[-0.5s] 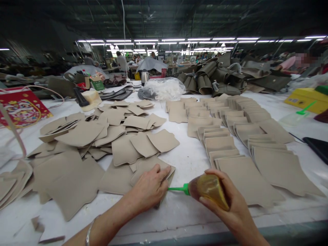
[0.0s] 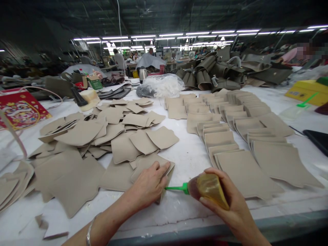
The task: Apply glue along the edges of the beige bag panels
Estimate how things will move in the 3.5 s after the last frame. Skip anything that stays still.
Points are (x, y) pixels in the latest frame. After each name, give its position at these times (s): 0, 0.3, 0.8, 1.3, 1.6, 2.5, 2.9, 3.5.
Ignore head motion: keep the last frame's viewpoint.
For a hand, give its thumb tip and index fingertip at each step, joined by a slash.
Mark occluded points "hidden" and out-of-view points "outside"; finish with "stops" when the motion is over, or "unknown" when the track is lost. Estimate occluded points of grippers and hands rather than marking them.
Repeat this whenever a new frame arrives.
amber glue bottle with green nozzle: (207, 189) (206, 190) (205, 200) (208, 190) (207, 190) (211, 182) (209, 186) (205, 195)
right hand: (202, 197)/(207, 176) (201, 199)/(206, 178) (201, 205)/(205, 179) (202, 196)/(207, 174) (202, 194)/(207, 172) (205, 186)/(210, 167) (205, 188)/(209, 168) (201, 201)/(207, 179)

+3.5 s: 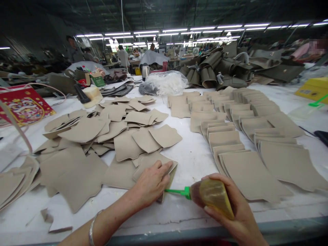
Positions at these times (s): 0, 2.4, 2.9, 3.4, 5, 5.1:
amber glue bottle with green nozzle: (210, 196) hidden hidden (240, 191) hidden hidden
beige bag panel: (155, 170) (183, 111) stops
beige bag panel: (166, 136) (166, 136) (177, 163) (174, 177) hidden hidden
left hand: (167, 173)/(174, 163) (184, 116)/(180, 119) (186, 175)/(184, 157) (173, 205)/(168, 182) unknown

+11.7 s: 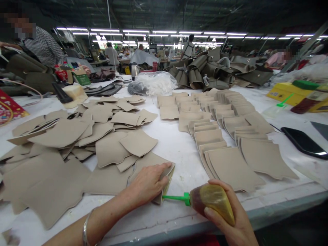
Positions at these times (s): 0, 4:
amber glue bottle with green nozzle: (211, 202) (247, 186)
beige bag panel: (152, 174) (169, 114)
beige bag panel: (147, 117) (160, 178)
left hand: (165, 176)/(172, 165) (159, 203)/(163, 183)
right hand: (207, 200)/(212, 183) (260, 182)/(244, 174)

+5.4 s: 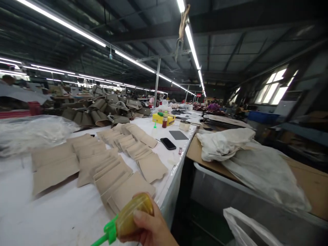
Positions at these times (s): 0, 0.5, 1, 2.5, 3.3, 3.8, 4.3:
amber glue bottle with green nozzle: (132, 217) (142, 217) (121, 227) (102, 239) outside outside (108, 238)
right hand: (136, 216)/(136, 201) (144, 217)/(142, 200) (113, 236)/(126, 200) outside/(106, 214) outside/(100, 241) outside/(106, 236) outside/(112, 216)

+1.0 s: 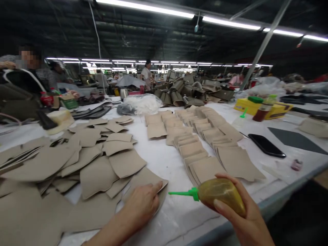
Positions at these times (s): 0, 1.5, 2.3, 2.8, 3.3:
amber glue bottle with green nozzle: (219, 196) (199, 191) (195, 213) (200, 206) (203, 195)
right hand: (217, 199)/(221, 178) (194, 190)/(200, 176) (191, 210)/(195, 191) (195, 211)/(199, 191) (198, 197)/(204, 181)

